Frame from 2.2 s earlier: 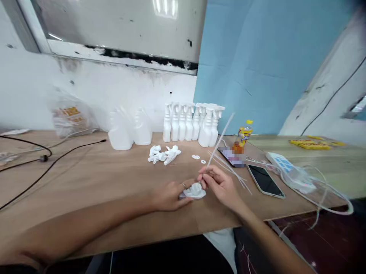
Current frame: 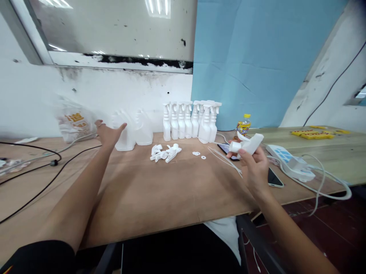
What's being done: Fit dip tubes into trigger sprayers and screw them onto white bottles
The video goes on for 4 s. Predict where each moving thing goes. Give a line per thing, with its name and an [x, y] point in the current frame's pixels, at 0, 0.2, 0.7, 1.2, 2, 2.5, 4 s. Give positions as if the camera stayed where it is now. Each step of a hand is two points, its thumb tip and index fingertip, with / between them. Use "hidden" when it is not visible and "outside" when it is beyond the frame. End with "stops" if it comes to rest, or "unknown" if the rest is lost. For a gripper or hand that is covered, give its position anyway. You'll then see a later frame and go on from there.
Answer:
white trigger sprayer: [247, 145] [243, 145] [258, 143] [232, 152] [223, 158] [221, 159] [221, 161]
thin translucent dip tube: [210, 142] [205, 142] [225, 139] [213, 153] hidden hidden hidden
white plastic bottle: [124, 135] [123, 135] [152, 124] [173, 146] [177, 158] [176, 159] [177, 166]
left hand: [128, 124]/[115, 117] [129, 128]/[115, 125] [152, 131]/[157, 115] [180, 158]/[192, 142] [189, 173]/[198, 156] [189, 174]/[198, 156] [191, 182]/[199, 157]
right hand: [238, 149]/[240, 140] [237, 149]/[238, 142] [254, 147]/[250, 143] [227, 154]/[228, 147] [215, 161]/[220, 154] [213, 161]/[219, 157] [210, 163]/[216, 172]

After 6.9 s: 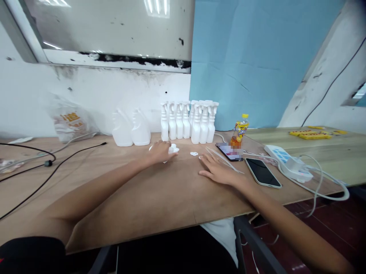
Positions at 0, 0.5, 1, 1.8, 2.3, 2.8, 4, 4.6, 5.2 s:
white trigger sprayer: [168, 156] [190, 178] [194, 184] stops
small white gasket ring: [201, 158] [202, 166] [204, 169] [195, 177] [196, 177] hidden hidden hidden hidden
thin translucent dip tube: hidden hidden hidden hidden hidden [225, 162] [212, 144] [208, 148] [195, 156]
left hand: [178, 153]/[172, 148] [187, 181]/[192, 174] [192, 185]/[194, 175] [193, 192]/[197, 183] [193, 192]/[196, 184] [191, 191]/[191, 182] [195, 191]/[196, 178] [194, 191]/[197, 179] [195, 191]/[194, 183]
right hand: [199, 172]/[198, 158] [207, 170]/[199, 166] [205, 170]/[203, 172] [200, 189]/[194, 182] [199, 191]/[194, 185] [233, 167]/[235, 170] [202, 166]/[200, 163] [201, 167]/[197, 165] [193, 176]/[197, 183]

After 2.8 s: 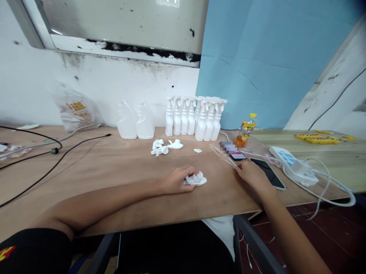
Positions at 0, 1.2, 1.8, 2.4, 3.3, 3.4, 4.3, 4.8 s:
white trigger sprayer: [196, 180] [197, 181] [198, 181] [196, 180] [253, 150] [270, 144] [257, 145] [210, 169]
thin translucent dip tube: [229, 161] [220, 141] [215, 145] [201, 152] [208, 149] [215, 148] [214, 151] hidden
white plastic bottle: [145, 124] [145, 124] [145, 124] [145, 124] [145, 124] [147, 126] [158, 150] [164, 169]
left hand: [194, 186]/[194, 178] [198, 186]/[200, 174] [198, 186]/[201, 175] [199, 186]/[198, 178] [157, 112]/[148, 99] [152, 114]/[136, 104] [168, 160]/[177, 145] [179, 181]/[191, 167]
right hand: [237, 166]/[238, 169] [208, 162]/[206, 159] [206, 164]/[202, 161] [197, 172]/[201, 179] [243, 155]/[242, 145] [264, 148]/[252, 143] [253, 149]/[245, 148] [203, 174]/[206, 166]

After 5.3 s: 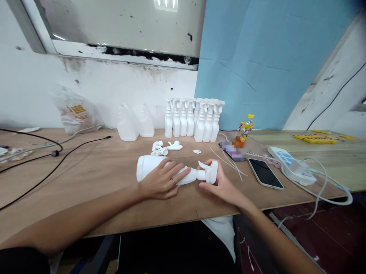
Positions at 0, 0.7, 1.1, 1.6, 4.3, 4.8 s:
white trigger sprayer: [209, 172] [209, 173] [210, 173] [212, 175] [195, 105] [197, 105]
white plastic bottle: [164, 170] [165, 171] [165, 171] [165, 172] [193, 128] [193, 131]
left hand: [179, 185]/[190, 170] [179, 186]/[191, 172] [179, 186]/[191, 171] [181, 188]/[192, 175] [196, 128]/[189, 120] [196, 131]/[190, 123]
right hand: [200, 181]/[205, 167] [199, 181]/[205, 163] [198, 182]/[201, 165] [199, 182]/[203, 183] unknown

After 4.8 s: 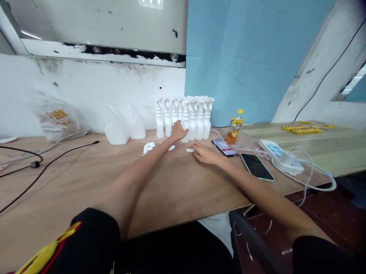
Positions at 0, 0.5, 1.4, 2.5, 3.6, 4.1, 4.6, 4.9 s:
white trigger sprayer: [170, 147] [180, 152] [176, 181] [181, 183] [184, 186] [184, 187] [180, 182] [184, 180]
small white gasket ring: [191, 150] [194, 151] [178, 176] hidden hidden hidden hidden hidden
thin translucent dip tube: hidden hidden [217, 160] hidden [205, 144] [205, 143] [180, 155] [176, 148]
left hand: [188, 129]/[181, 122] [183, 160]/[183, 149] [184, 187]/[180, 168] [182, 189]/[184, 177] [185, 193]/[188, 180] [185, 192]/[187, 182] [187, 188]/[185, 178] [184, 173]/[185, 165]
right hand: [195, 152]/[189, 150] [194, 148]/[194, 152] [187, 186]/[178, 179] unknown

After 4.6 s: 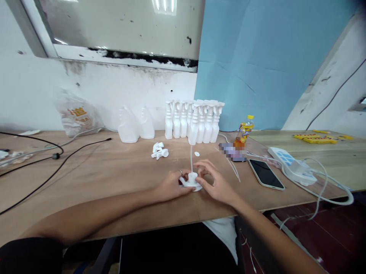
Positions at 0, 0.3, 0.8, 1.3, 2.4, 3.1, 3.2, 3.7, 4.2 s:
white trigger sprayer: [192, 182] [195, 180] [252, 147] [241, 149] [215, 163] [216, 163] stops
thin translucent dip tube: [191, 156] [188, 150] [224, 139] [220, 142] hidden hidden hidden hidden hidden
white plastic bottle: [129, 128] [129, 128] [129, 128] [150, 144] [176, 171] stops
left hand: [195, 189]/[193, 179] [194, 174]/[194, 167] [137, 127]/[117, 121] [152, 153]/[147, 136] [170, 181]/[180, 163] stops
right hand: [198, 180]/[192, 172] [204, 180]/[193, 171] [245, 146]/[243, 139] [233, 149]/[236, 143] [204, 168]/[208, 166] [206, 170]/[208, 165] [205, 173]/[207, 158] [204, 174]/[207, 162] [205, 171]/[210, 175]

